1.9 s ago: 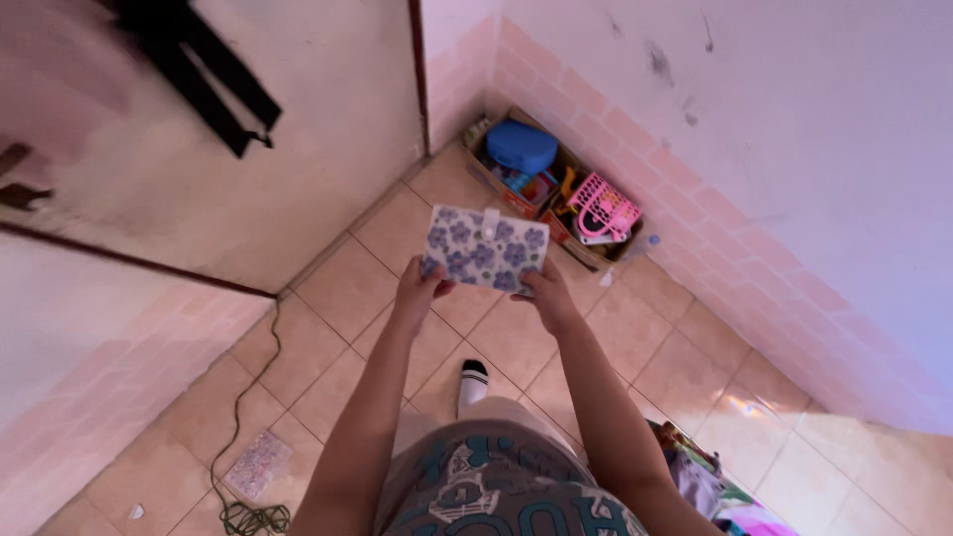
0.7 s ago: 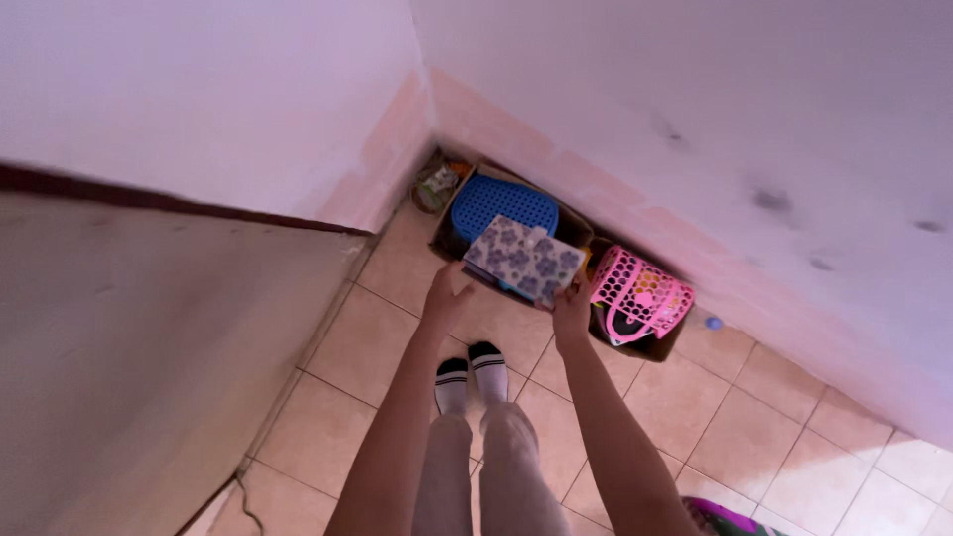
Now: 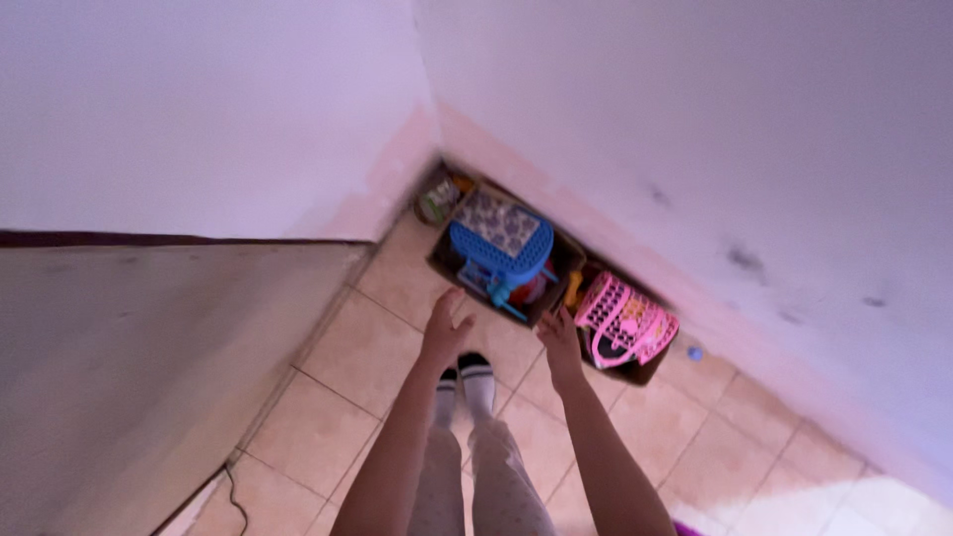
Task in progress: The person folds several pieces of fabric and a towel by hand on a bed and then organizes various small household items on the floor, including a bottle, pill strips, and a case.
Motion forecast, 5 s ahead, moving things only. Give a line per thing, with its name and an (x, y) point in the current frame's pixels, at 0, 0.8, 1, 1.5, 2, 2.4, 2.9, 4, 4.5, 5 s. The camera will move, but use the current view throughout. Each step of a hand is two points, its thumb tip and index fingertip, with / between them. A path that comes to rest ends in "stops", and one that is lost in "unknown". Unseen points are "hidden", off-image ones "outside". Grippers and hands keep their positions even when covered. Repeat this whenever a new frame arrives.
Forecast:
left hand: (474, 313)/(459, 285) (310, 415)/(260, 391) outside outside outside outside outside outside outside outside
right hand: (543, 324)/(563, 301) (492, 305)/(486, 262) (425, 371)/(412, 328) outside outside outside outside outside outside outside

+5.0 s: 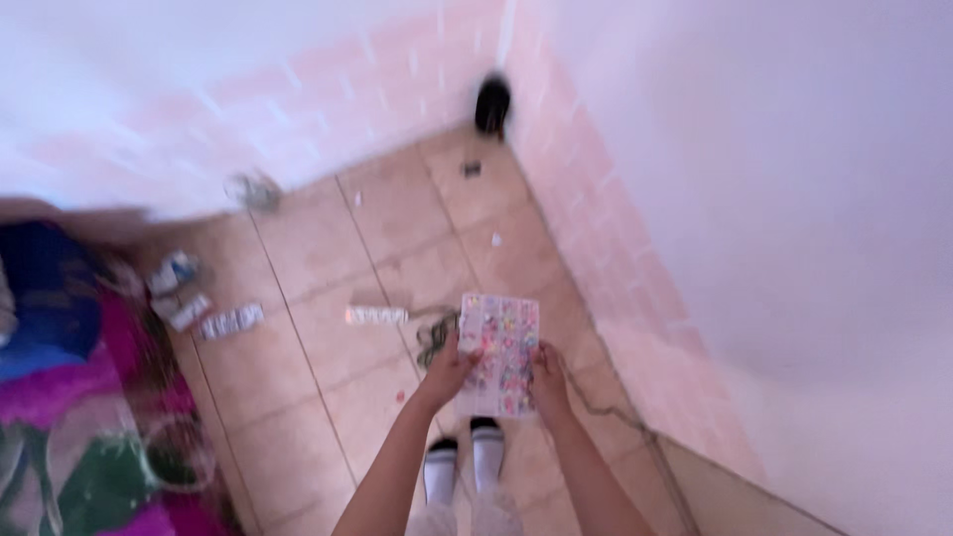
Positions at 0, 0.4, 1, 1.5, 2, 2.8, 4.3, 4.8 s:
clear bead organizer box: (497, 354) (515, 406) (585, 514) outside outside outside outside outside
left hand: (478, 354)/(466, 332) (485, 410)/(488, 386) (532, 434)/(602, 455) outside outside outside outside outside
right hand: (533, 353)/(526, 351) (540, 409)/(549, 385) outside/(656, 513) outside outside outside outside outside

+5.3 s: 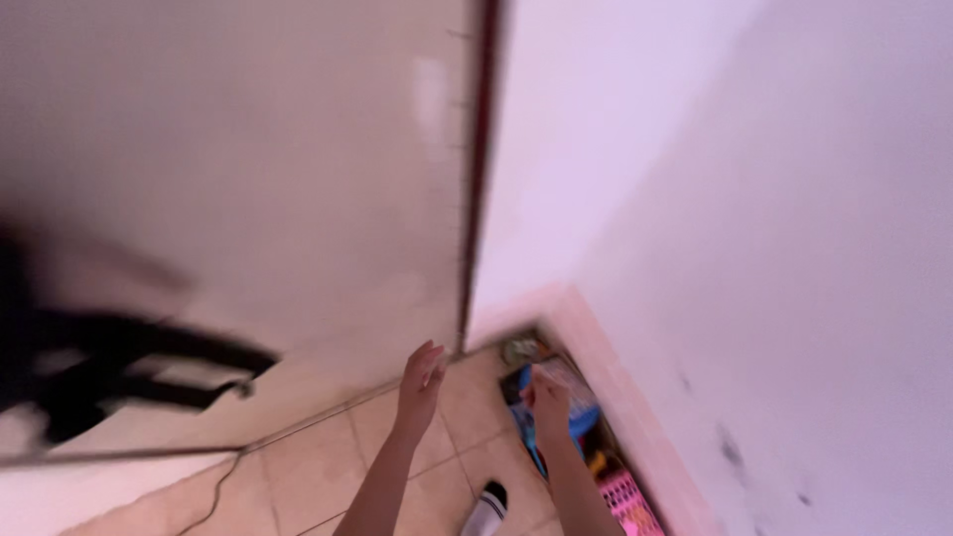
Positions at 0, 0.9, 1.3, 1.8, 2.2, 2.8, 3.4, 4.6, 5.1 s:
left hand: (441, 366)/(442, 349) outside outside outside outside outside outside outside outside
right hand: (531, 374)/(524, 389) outside outside outside outside outside outside outside outside

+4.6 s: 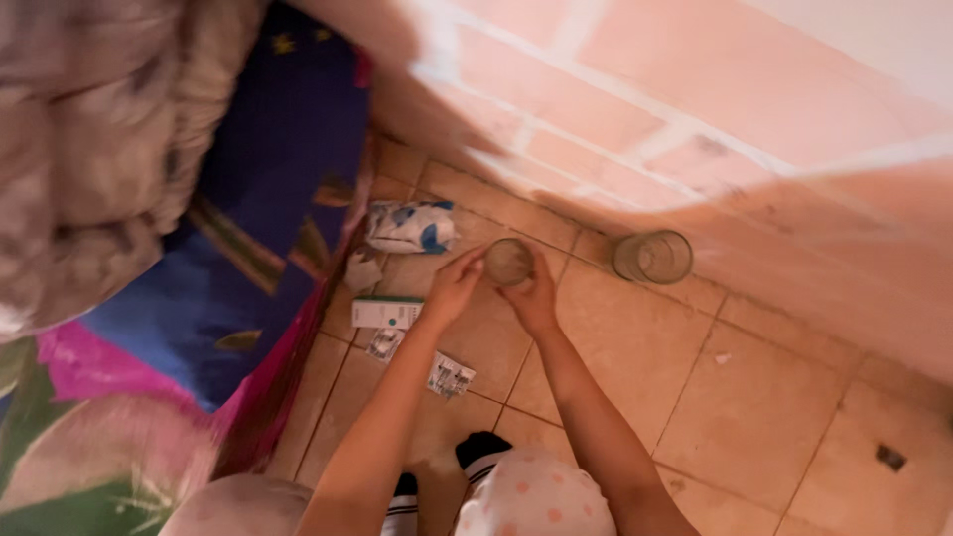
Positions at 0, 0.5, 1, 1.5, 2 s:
small drinking glass: (508, 262) (577, 251) stops
white and blue tissue pack: (411, 226) (411, 226) (417, 216) (429, 180) (429, 180)
small white medicine box: (387, 314) (387, 314) (387, 314) (404, 314) (442, 289)
left hand: (478, 265)/(480, 249) (528, 266)/(549, 239) (411, 250)/(380, 226) (378, 278)/(386, 251) (432, 293)/(429, 272)
right hand: (494, 292)/(516, 241) (552, 267)/(587, 243) (464, 263)/(458, 233) (416, 334)/(401, 294) (455, 307)/(441, 274)

